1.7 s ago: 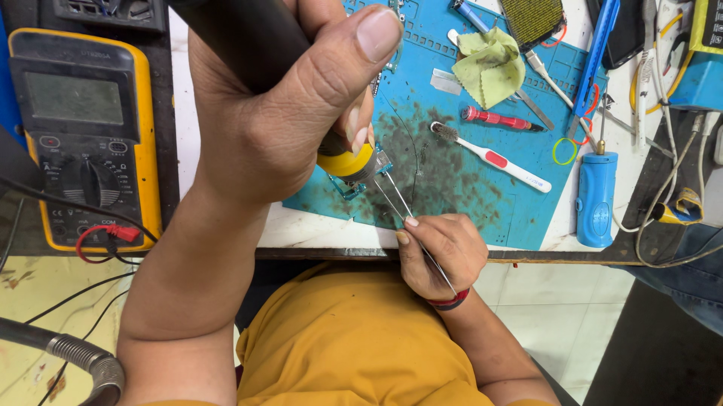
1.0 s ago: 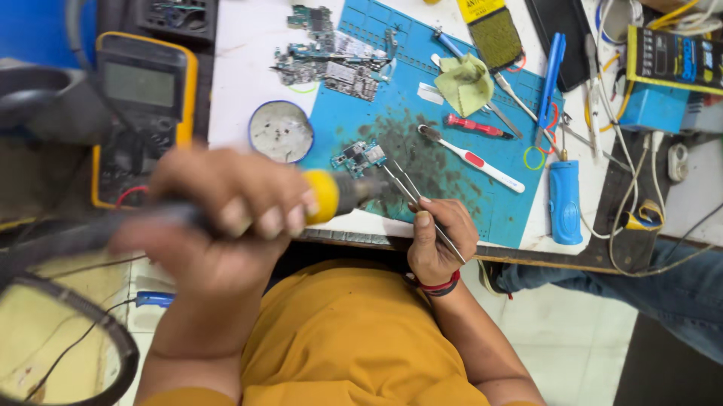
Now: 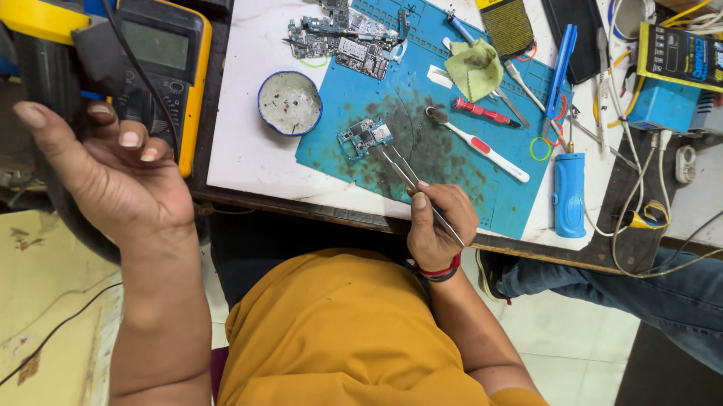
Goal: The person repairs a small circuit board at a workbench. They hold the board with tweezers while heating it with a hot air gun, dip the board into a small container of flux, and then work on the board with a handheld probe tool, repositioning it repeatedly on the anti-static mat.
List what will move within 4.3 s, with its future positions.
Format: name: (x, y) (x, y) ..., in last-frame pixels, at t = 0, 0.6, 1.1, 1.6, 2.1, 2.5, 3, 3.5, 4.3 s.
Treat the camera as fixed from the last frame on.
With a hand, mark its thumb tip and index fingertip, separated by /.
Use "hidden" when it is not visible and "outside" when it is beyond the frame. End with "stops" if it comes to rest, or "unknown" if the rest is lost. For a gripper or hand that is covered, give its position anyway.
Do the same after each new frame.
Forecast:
metal tweezers: (424, 196) (423, 192) (391, 172) (372, 171) (376, 171) (377, 172) (372, 172) (417, 175) (415, 199)
round blue flux tin: (289, 104) (289, 104) (288, 107) (307, 125) (306, 126) (306, 128) (307, 130) (293, 118) (288, 117)
left hand: (46, 143)/(107, 146) (310, 160)/(250, 100) (317, 144)/(254, 84) (329, 150)/(281, 112) (329, 150)/(280, 111) (329, 150)/(280, 111) (329, 151)/(281, 112) (319, 144)/(258, 89) (360, 177)/(344, 171)
right hand: (419, 192)/(420, 185) (412, 192)/(425, 179) (376, 172)/(386, 158) (358, 168)/(365, 154) (362, 168)/(372, 157) (362, 168)/(371, 157) (357, 167)/(363, 155) (404, 171)/(414, 164) (401, 191)/(410, 186)

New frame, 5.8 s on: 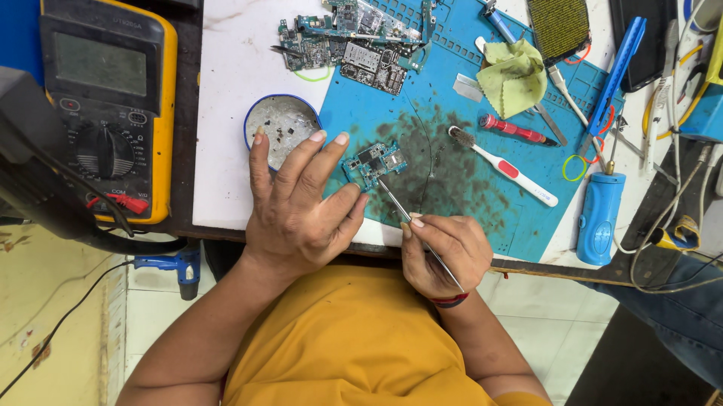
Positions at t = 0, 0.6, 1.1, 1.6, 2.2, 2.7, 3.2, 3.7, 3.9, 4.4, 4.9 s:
left hand: (366, 198)/(346, 198) (366, 198)/(345, 199) (366, 197)/(347, 197) (364, 197)/(345, 197) (364, 197)/(346, 195) (362, 195)/(345, 195) (364, 195)/(345, 194) (361, 196)/(346, 193) (362, 196)/(346, 192) (361, 195)/(345, 192) (352, 190)/(330, 168)

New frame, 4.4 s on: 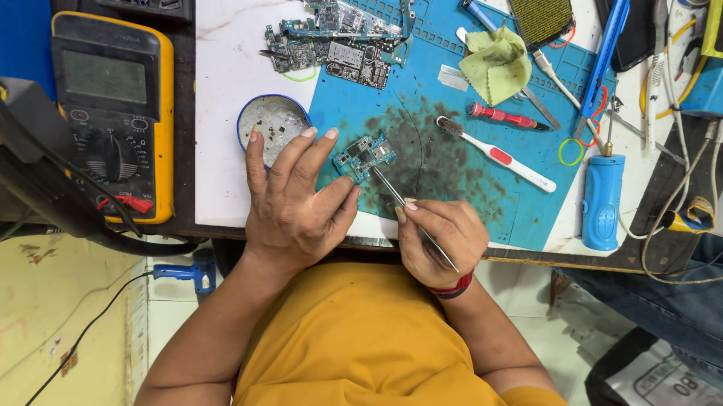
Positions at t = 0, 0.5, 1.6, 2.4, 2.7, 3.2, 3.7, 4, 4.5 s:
metal tweezers: (416, 220) (424, 218) (418, 227) (441, 211) (427, 213) stops
round blue flux tin: (275, 130) (275, 130) (342, 178) (266, 127) (258, 118) stops
left hand: (357, 190)/(342, 187) (347, 184)/(324, 163) (357, 193)/(314, 155) (306, 153)/(225, 106) (328, 171)/(289, 136) (361, 187)/(338, 168) stops
right hand: (401, 205)/(411, 205) (411, 206)/(423, 206) (398, 213)/(413, 214) (425, 202)/(439, 202) (413, 202)/(424, 204) (409, 204)/(421, 204) stops

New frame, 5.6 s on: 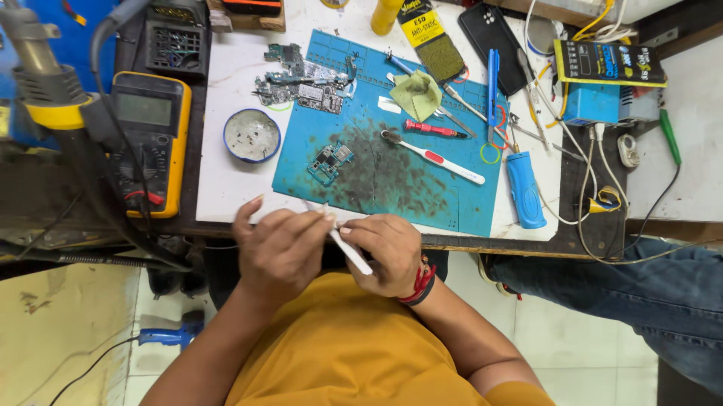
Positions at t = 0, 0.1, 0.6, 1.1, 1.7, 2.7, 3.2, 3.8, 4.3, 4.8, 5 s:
metal tweezers: (341, 240) (303, 237) (125, 332) (168, 230) (258, 187) (151, 321) (241, 389) hidden hidden (142, 393) (190, 238)
dark grey corded soldering iron: (127, 11) (127, 11) (123, 11) (483, 153) (375, 192) (210, 254) (295, 217) (257, 234) (287, 219) (576, 176) (471, 194)
left hand: (319, 229)/(327, 214) (297, 229)/(298, 214) (162, 299)/(137, 295) (215, 221)/(195, 205) (290, 193)/(292, 186) (187, 349)/(194, 338) (247, 391)/(256, 388) (169, 317)/(176, 312) (108, 370)/(118, 365) (169, 370)/(193, 374) (224, 231)/(236, 207)
right hand: (347, 236)/(347, 228) (340, 221)/(337, 208) (141, 22)/outside (498, 161)/(503, 151) (363, 191)/(373, 167) (237, 272)/(190, 268) (287, 244)/(285, 228) (258, 240)/(239, 242) (288, 229)/(271, 227) (598, 183)/(576, 138) (483, 193)/(468, 171)

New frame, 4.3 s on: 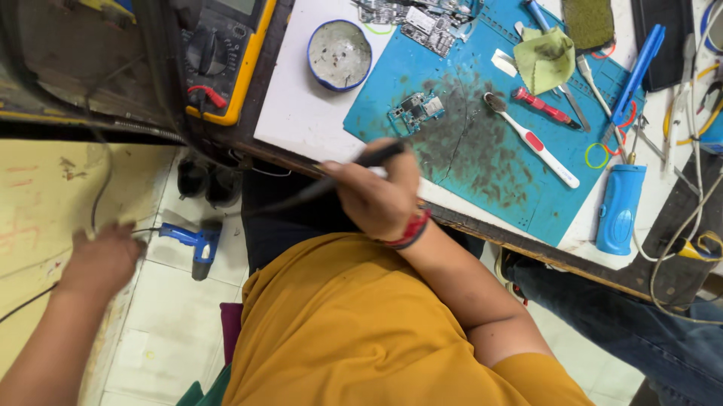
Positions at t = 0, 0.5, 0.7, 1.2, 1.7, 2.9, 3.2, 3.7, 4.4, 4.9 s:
metal tweezers: hidden (171, 302) (256, 160) (309, 139) (358, 112) (367, 107) (356, 102) (366, 105) stops
dark grey corded soldering iron: (356, 166) (716, 216) (564, 200) (482, 208) (477, 202) (454, 187) (479, 190) (484, 201) stops
left hand: (133, 255)/(143, 253) (200, 286)/(222, 296) (294, 162)/(311, 138) (351, 137)/(350, 118) (395, 117)/(389, 110) (402, 113)/(396, 108) stops
right hand: (346, 175)/(332, 168) outside (579, 200)/(565, 167) (452, 173)/(461, 167) (447, 171)/(458, 170) (431, 156)/(453, 132) (451, 162)/(468, 152) (439, 164)/(444, 161) stops

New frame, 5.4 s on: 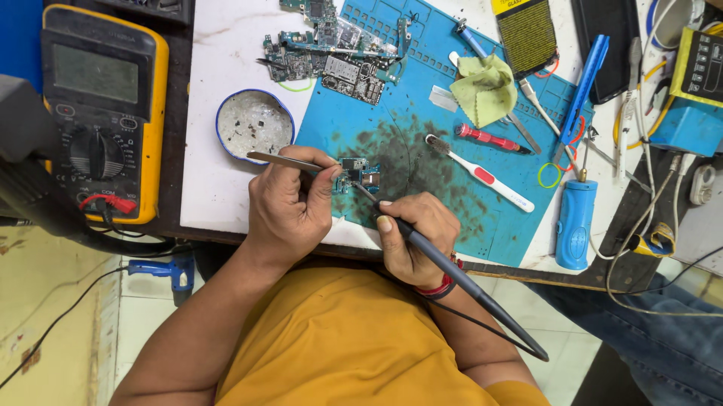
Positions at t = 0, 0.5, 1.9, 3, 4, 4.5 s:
dark grey corded soldering iron: (432, 251) (430, 250) (433, 254) (385, 221) (431, 253) (430, 254)
right hand: (382, 212)/(388, 206) (382, 210)/(388, 207) (381, 210)/(387, 206) (365, 199)/(373, 175) (391, 211)/(396, 208) (387, 211)/(393, 209)

